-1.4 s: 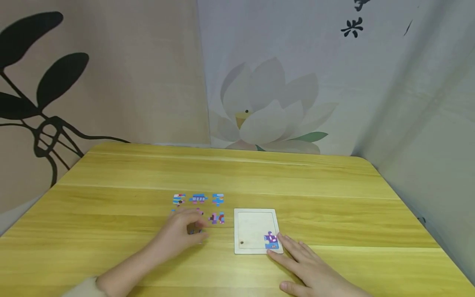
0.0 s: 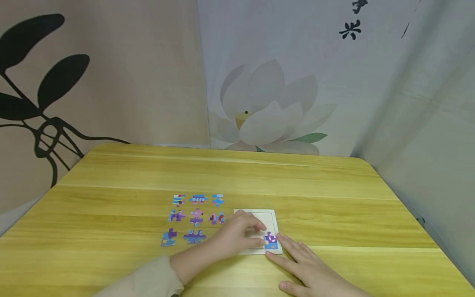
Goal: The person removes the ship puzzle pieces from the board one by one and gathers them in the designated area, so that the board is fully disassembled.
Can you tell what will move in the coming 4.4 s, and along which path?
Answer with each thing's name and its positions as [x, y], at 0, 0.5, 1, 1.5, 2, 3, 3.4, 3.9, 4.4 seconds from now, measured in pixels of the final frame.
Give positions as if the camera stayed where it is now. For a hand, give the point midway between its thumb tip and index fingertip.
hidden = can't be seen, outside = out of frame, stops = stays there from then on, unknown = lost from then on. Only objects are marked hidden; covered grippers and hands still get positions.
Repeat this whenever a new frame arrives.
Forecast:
blue and purple corner puzzle piece with life ring: [271, 241] [271, 242] [271, 241] [271, 240] [269, 239] [245, 243] [229, 240] [219, 237] [218, 237]
left hand: [261, 238] [265, 239] [266, 239] [266, 238] [264, 235] [240, 237] [224, 234] [216, 233] [215, 234]

